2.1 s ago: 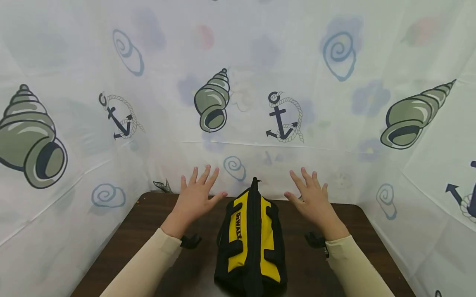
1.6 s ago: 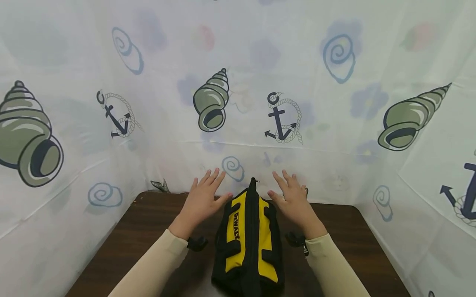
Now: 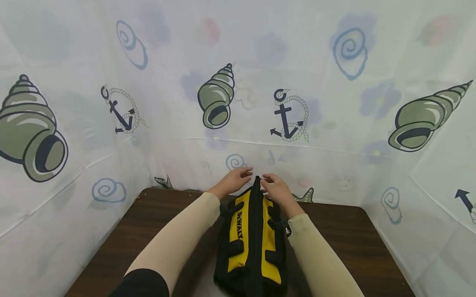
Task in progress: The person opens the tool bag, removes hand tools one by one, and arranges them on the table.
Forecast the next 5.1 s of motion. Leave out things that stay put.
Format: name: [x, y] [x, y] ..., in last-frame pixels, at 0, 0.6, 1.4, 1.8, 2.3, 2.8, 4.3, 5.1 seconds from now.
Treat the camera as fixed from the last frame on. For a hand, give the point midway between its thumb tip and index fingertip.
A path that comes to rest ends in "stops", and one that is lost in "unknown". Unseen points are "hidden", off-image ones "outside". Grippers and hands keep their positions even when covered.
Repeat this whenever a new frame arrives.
left hand: [246, 172] [253, 176] [250, 180] [248, 180] [247, 181] [247, 181] [248, 179] [247, 208]
right hand: [255, 177] [254, 181] [253, 184] [252, 187] [252, 203] [253, 224] [244, 275] [252, 221]

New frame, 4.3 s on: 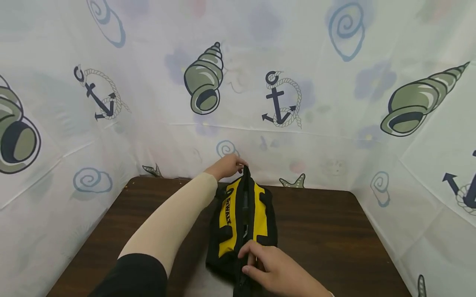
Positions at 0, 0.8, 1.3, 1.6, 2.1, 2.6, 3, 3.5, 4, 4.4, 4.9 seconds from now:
left hand: [239, 166] [238, 196] [216, 196] [209, 197] [201, 196] [195, 195] [200, 196] [207, 198] stops
right hand: [235, 263] [243, 209] [265, 207] [276, 209] [283, 202] [290, 201] [285, 201] [276, 199] [243, 190] [237, 194] [236, 199]

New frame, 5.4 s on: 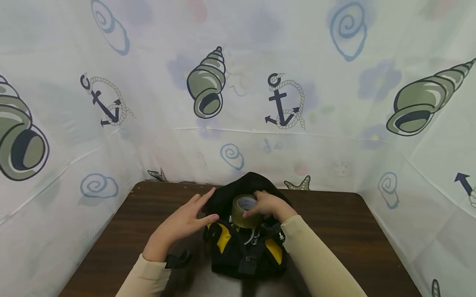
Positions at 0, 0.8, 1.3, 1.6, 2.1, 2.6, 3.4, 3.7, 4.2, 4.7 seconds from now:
roll of clear packing tape: [247, 211] [248, 212] [247, 207] [252, 203] [262, 199] [286, 192] [325, 190] [319, 195] [312, 206] [314, 203]
right hand: [242, 204] [242, 206] [241, 201] [246, 196] [255, 195] [280, 190] [321, 187] [315, 192] [308, 201] [311, 200]

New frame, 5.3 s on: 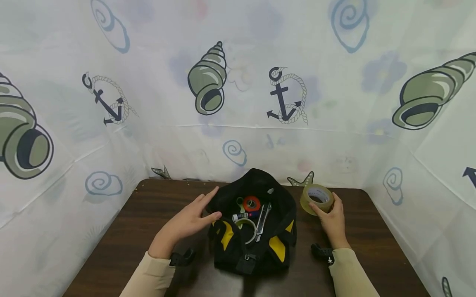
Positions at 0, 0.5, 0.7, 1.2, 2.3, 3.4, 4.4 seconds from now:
right hand: [316, 197] [320, 190] [324, 185] [315, 177] [257, 181] [226, 202] [239, 211]

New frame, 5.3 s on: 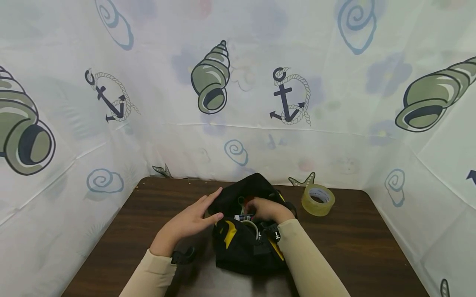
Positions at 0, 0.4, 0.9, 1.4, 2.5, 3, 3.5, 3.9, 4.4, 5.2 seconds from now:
blue and white glue stick: [246, 218] [246, 213] [248, 207] [254, 202] [285, 192] [320, 185] [348, 187] [352, 197] [342, 210] [341, 210]
right hand: [242, 218] [240, 213] [241, 206] [249, 204] [279, 193] [314, 185] [341, 186] [344, 195] [336, 208] [333, 208]

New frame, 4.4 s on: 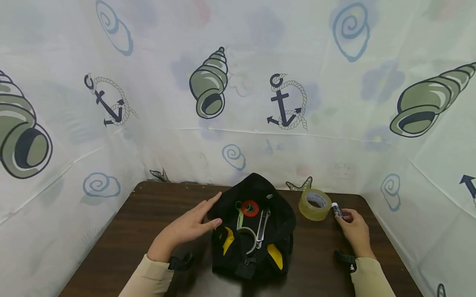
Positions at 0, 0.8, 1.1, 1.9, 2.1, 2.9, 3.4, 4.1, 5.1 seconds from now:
right hand: [333, 212] [330, 213] [328, 213] [340, 208] [344, 202] [341, 188] [321, 192] [275, 191] [231, 204]

